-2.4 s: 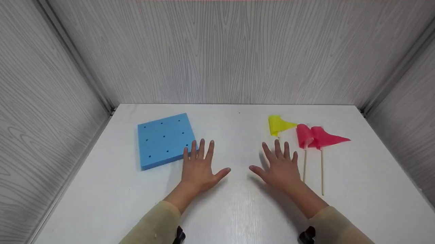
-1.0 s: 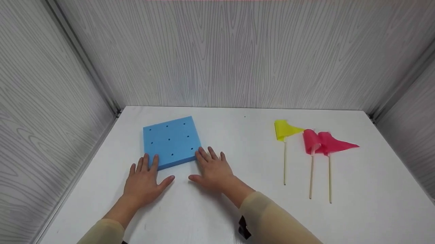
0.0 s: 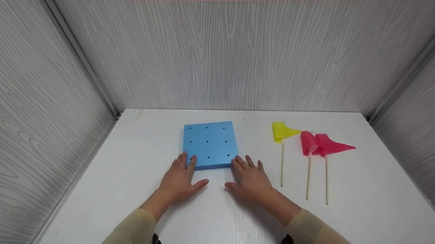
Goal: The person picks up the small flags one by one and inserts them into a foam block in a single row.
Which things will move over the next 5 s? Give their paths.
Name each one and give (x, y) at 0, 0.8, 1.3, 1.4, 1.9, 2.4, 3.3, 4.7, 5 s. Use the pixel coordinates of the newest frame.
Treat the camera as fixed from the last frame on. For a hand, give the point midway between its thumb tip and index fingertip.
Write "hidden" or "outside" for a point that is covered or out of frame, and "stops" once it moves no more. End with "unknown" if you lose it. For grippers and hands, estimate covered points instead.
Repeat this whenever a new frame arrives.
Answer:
blue foam block with holes: (210, 144) (237, 149) (242, 154) stops
left hand: (198, 165) (225, 169) (230, 174) (230, 175) (225, 162) unknown

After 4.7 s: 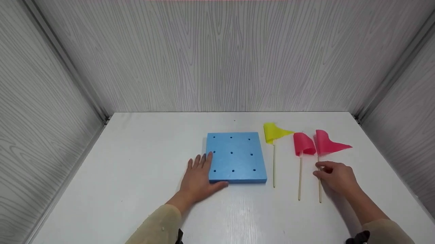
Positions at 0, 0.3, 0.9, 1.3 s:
red flag on a wooden stick: (319, 155) (320, 156) (322, 153) (320, 130)
right hand: (312, 167) (315, 166) (320, 161) (312, 139)

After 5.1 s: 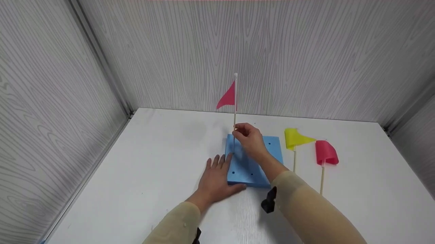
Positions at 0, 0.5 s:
right hand: (230, 127) (256, 127)

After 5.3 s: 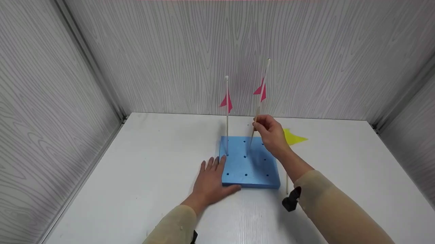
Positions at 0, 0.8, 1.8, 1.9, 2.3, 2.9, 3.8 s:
red flag on a wooden stick: (261, 101) (251, 107) (249, 111) stops
right hand: (251, 119) (244, 127) (243, 131) (243, 131) (242, 131) (245, 126) (296, 136)

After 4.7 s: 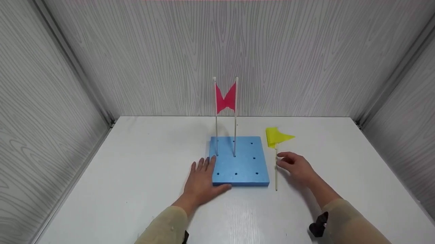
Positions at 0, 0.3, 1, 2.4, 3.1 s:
yellow flag on a wooden stick: (275, 146) (276, 146) (278, 146) (271, 149) (285, 146)
right hand: (274, 156) (272, 157) (271, 159) (277, 155) (285, 151)

